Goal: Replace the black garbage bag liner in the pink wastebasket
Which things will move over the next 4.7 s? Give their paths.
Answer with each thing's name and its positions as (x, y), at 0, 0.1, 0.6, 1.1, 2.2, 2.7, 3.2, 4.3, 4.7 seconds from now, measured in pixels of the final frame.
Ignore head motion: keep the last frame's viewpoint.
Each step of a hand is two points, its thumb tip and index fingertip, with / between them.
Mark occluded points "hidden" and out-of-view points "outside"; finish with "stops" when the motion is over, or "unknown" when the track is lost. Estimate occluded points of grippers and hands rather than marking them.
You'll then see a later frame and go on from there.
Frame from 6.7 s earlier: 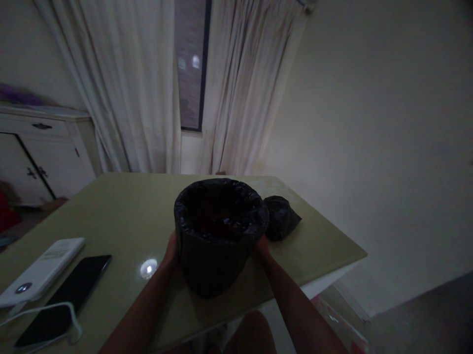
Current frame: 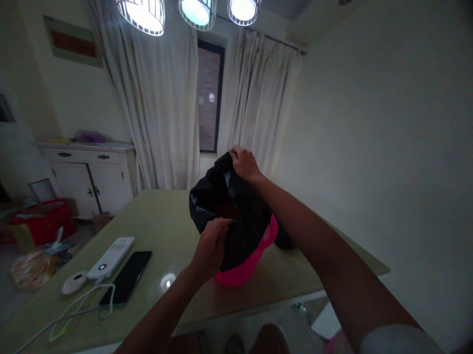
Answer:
black garbage bag: (230, 209) (227, 208) (216, 201) (194, 176) (179, 214) stops
black garbage bag: (285, 239) (285, 239) (285, 239) (285, 239) (285, 239) (289, 215) hidden (258, 229) (262, 229)
pink plastic wastebasket: (242, 262) (242, 262) (242, 262) (242, 262) (242, 262) (240, 242) (250, 244) (253, 258) (253, 258)
left hand: (224, 226)/(233, 227) (218, 228)/(226, 232) (226, 231)/(232, 232) (181, 202)/(186, 197) (170, 216)/(166, 207) (214, 220)/(208, 208) (222, 223)/(217, 209) (248, 216)/(250, 213) (245, 213)/(246, 210)
right hand: (231, 152)/(228, 156) (228, 151)/(225, 154) (238, 137)/(233, 140) (201, 110)/(198, 114) (274, 202)/(281, 200) (307, 205)/(302, 204) unknown

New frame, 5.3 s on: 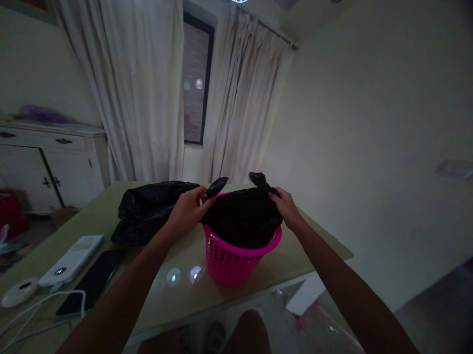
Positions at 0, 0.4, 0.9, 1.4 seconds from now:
black garbage bag: (243, 216) (242, 213) (247, 219) (250, 224)
left hand: (221, 200)/(216, 203) (196, 187)/(192, 193) (191, 226)/(194, 203) (228, 241)/(221, 224)
right hand: (264, 192)/(263, 192) (278, 194)/(287, 179) (328, 185)/(311, 189) (272, 183)/(274, 179)

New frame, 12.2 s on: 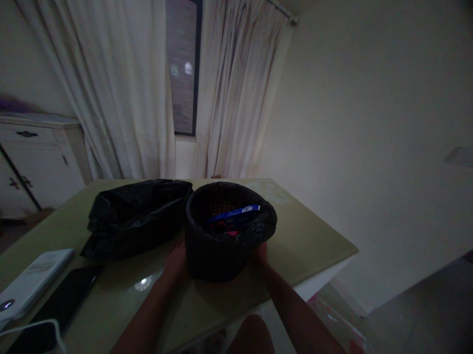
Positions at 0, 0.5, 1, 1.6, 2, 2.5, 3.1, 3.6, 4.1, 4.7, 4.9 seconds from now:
black garbage bag: (225, 231) (223, 233) (224, 237) (232, 230) (241, 236) (242, 237) (243, 242) (251, 250) (257, 233) (277, 273) (248, 240)
pink plastic wastebasket: hidden hidden (246, 313) (246, 313) (246, 313) (249, 321) (236, 321) (243, 302) stops
left hand: (192, 254)/(197, 236) (194, 249)/(196, 240) (184, 262)/(186, 252) (196, 241)/(191, 223) (209, 256)/(213, 256) (212, 252)/(211, 265) (217, 261)/(217, 269) (233, 267)/(234, 269) (195, 230)/(194, 226) (226, 277)/(225, 284) (206, 252)/(179, 191)

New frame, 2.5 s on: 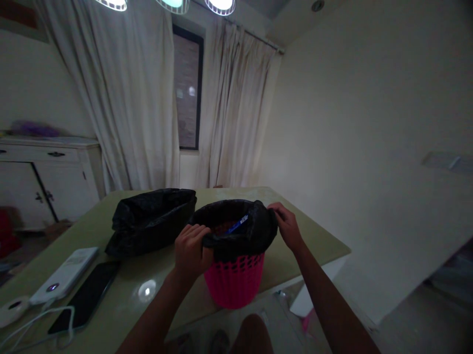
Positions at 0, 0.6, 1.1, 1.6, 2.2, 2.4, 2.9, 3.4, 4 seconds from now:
black garbage bag: (234, 228) (235, 232) (240, 236) (242, 220) (248, 237) (238, 229) (238, 224) (237, 225) (233, 225)
pink plastic wastebasket: (234, 273) (226, 279) (231, 264) stops
left hand: (211, 237)/(210, 247) (215, 244)/(215, 251) (227, 251)/(228, 252) (198, 219)/(198, 217) (214, 227)/(212, 224) (205, 226)/(189, 189) (208, 195)/(212, 211) (221, 198)/(225, 204) (226, 200)/(221, 198)
right hand: (271, 209)/(267, 212) (274, 199)/(272, 214) (220, 181)/(228, 193) (311, 155)/(303, 170) (219, 243)/(212, 219) (215, 219)/(212, 220) (256, 194)/(259, 187) (252, 196)/(244, 194) (231, 212)/(229, 210)

